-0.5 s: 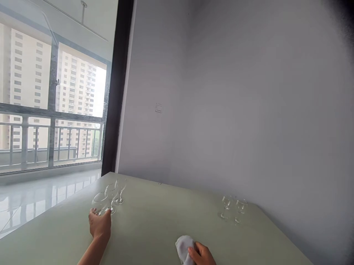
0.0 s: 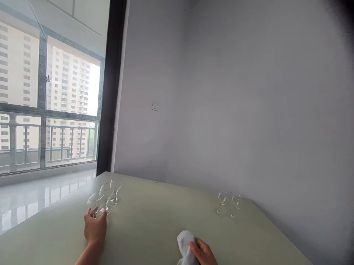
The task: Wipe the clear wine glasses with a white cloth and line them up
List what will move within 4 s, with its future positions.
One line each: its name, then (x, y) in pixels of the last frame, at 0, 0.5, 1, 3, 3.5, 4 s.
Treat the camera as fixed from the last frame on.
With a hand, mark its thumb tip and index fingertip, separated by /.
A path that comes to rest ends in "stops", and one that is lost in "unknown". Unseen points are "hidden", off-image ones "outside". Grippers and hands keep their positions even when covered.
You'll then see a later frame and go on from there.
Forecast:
clear wine glass: (96, 206) (98, 207) (109, 197) (152, 222) (153, 222) (150, 225)
left hand: (105, 208)/(92, 206) (105, 207)/(99, 207) (122, 207)/(118, 206) (151, 231)/(151, 215) (151, 229)/(150, 214) (147, 231)/(150, 218)

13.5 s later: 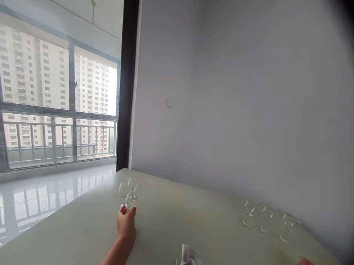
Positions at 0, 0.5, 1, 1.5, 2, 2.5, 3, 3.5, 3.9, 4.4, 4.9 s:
white cloth: (189, 256) (189, 256) (189, 256) outside (213, 260) (206, 246) (228, 246) (210, 240) (212, 246) (208, 255) (219, 247)
clear wine glass: (125, 196) (127, 196) (155, 209) (173, 218) (171, 216) (182, 228) (189, 230) (188, 233) (189, 235) (193, 256) (196, 256)
left hand: (135, 206)/(128, 204) (131, 194)/(129, 195) (159, 213)/(155, 211) (177, 222)/(174, 221) (175, 222)/(172, 221) (183, 240)/(186, 234) (188, 246)/(189, 239) (179, 237)/(183, 226) (179, 240)/(191, 228) (177, 258)/(187, 253) outside/(188, 258)

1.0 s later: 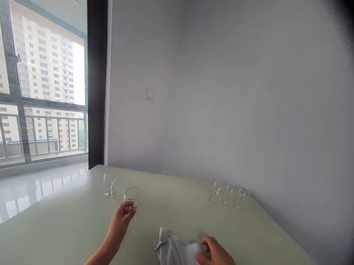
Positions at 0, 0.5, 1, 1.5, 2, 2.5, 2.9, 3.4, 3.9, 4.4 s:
white cloth: (177, 250) (166, 246) (180, 233) (173, 222) (190, 217) (180, 216) (181, 220) (177, 229) (186, 219) (188, 208)
clear wine glass: (131, 202) (150, 207) (148, 206) (158, 213) (166, 214) (164, 217) (165, 218) (168, 235) (170, 234) (171, 230)
left hand: (137, 205)/(134, 204) (155, 210)/(153, 210) (154, 211)/(151, 210) (161, 224)/(164, 219) (166, 229)/(167, 222) (158, 223)/(161, 212) (157, 226)/(168, 213) (155, 242)/(164, 235) (162, 251)/(165, 239) (162, 243)/(163, 237)

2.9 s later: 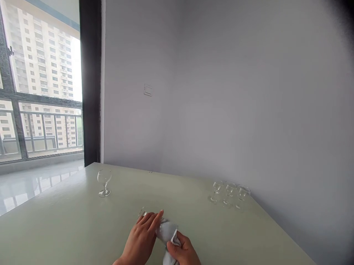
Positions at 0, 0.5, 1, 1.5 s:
white cloth: (169, 236) (166, 245) (175, 236) (175, 227)
clear wine glass: (158, 223) (159, 241) (161, 242) (163, 238)
left hand: (152, 227)/(164, 214) (149, 244)/(159, 237) (156, 254)/(160, 242) (156, 246)/(158, 240)
right hand: (166, 243)/(163, 239) (163, 259)/(162, 256) (172, 260)/(169, 242) (173, 253)/(169, 240)

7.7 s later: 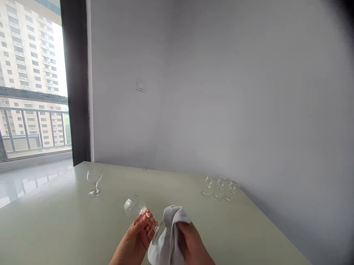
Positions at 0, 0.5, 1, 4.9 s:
white cloth: (169, 237) (165, 237) (160, 236) hidden
clear wine glass: (141, 214) (140, 212) (136, 225) (197, 187)
left hand: (149, 217)/(148, 212) (150, 216)/(149, 214) (154, 221)/(147, 223) (99, 179)/(93, 178)

